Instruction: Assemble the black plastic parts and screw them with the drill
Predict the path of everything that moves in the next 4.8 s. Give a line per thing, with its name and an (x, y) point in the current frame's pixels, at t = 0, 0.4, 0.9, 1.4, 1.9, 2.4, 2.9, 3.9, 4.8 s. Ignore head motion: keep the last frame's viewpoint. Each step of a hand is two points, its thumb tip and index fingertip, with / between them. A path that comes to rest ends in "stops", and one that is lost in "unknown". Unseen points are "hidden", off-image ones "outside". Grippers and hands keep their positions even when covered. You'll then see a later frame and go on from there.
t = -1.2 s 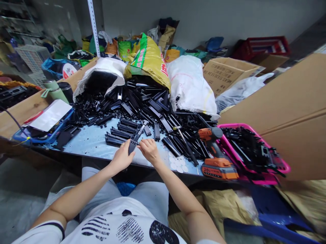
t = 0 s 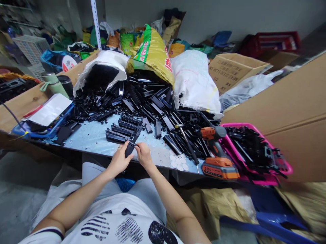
black plastic hinged assembly: (132, 144) (132, 145) (132, 146) (135, 146) (134, 146) (132, 160) (135, 190) (116, 145) hidden
bunch of black plastic assemblies: (123, 130) (123, 130) (123, 130) (123, 130) (123, 130) (123, 130) (123, 130) (121, 133) (106, 155)
left hand: (131, 153)/(130, 140) (131, 153)/(129, 141) (130, 155)/(129, 142) (132, 158)/(131, 145) (131, 157)/(131, 144) (126, 154)/(119, 158) (116, 203)/(132, 180) (114, 144)/(113, 149) (102, 158)/(105, 159)

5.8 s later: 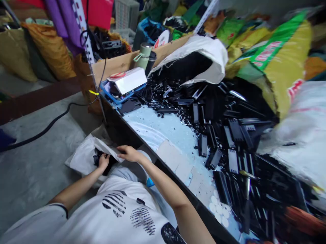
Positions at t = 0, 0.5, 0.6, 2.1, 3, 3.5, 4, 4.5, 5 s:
black plastic hinged assembly: hidden hidden hidden (197, 165) (192, 166) (186, 160) (189, 159) (179, 158) (179, 159)
long black plastic bracket: hidden hidden hidden hidden hidden (300, 188) (212, 173) (197, 178) (198, 179)
right hand: (118, 156)/(116, 148) (161, 156)/(157, 151) (168, 146)/(164, 141) (203, 158)/(198, 149) (204, 163)/(206, 154) (289, 184)/(290, 184) (208, 176)/(209, 172) (197, 182)/(198, 180) (200, 184)/(202, 182)

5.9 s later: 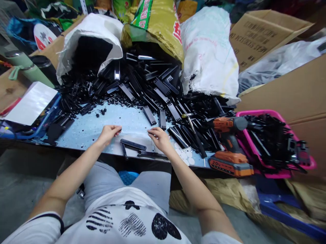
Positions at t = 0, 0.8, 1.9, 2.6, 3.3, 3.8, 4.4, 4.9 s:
left hand: (122, 125)/(120, 129) (125, 138)/(122, 138) (143, 154)/(143, 145) (127, 152)/(126, 153) (135, 154)/(137, 143) (123, 145)/(125, 140) (141, 144)/(140, 141) (138, 141)/(133, 145)
right hand: (149, 133)/(146, 132) (146, 147)/(145, 148) (148, 152)/(143, 144) (125, 150)/(120, 140) (147, 155)/(152, 146) (151, 153)/(154, 148) (151, 151)/(159, 148) (150, 154)/(158, 155)

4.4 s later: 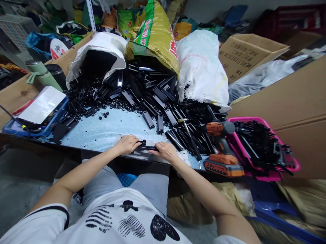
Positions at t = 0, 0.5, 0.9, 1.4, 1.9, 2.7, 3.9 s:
black plastic hinged assembly: (133, 144) (132, 146) (133, 144) (134, 144) (134, 144) (134, 144) (149, 188)
small black-handled hammer: (190, 138) (190, 138) (190, 138) (190, 138) (190, 132) (163, 132) (192, 140)
left hand: (140, 143)/(140, 141) (138, 140)/(133, 145) (142, 151)/(143, 147) (139, 149)/(142, 143) (143, 158)/(142, 144) (140, 156)/(140, 145) (140, 189)/(150, 164)
right hand: (149, 150)/(158, 148) (149, 153)/(156, 155) (150, 151)/(157, 154) (160, 147)/(160, 143) (187, 128)/(190, 130) (159, 131)/(162, 134) (154, 161)/(141, 149)

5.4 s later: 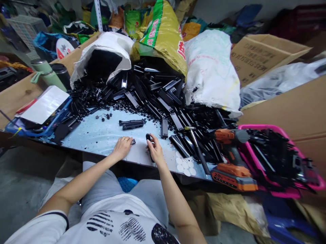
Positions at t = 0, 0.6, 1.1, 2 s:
black plastic hinged assembly: (151, 146) (145, 145) (146, 145) (139, 147)
left hand: (131, 143)/(134, 139) (139, 148)/(142, 140) (143, 145)/(147, 137) (133, 143)/(129, 136)
right hand: (149, 140)/(150, 133) (144, 150)/(142, 139) (147, 148)/(147, 136) (165, 124)/(165, 118)

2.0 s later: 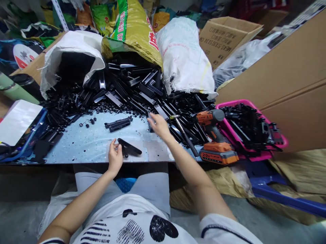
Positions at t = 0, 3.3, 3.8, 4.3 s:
long black plastic bracket: (151, 122) (147, 147) stops
right hand: (148, 119)/(148, 113) (149, 146)/(149, 142) stops

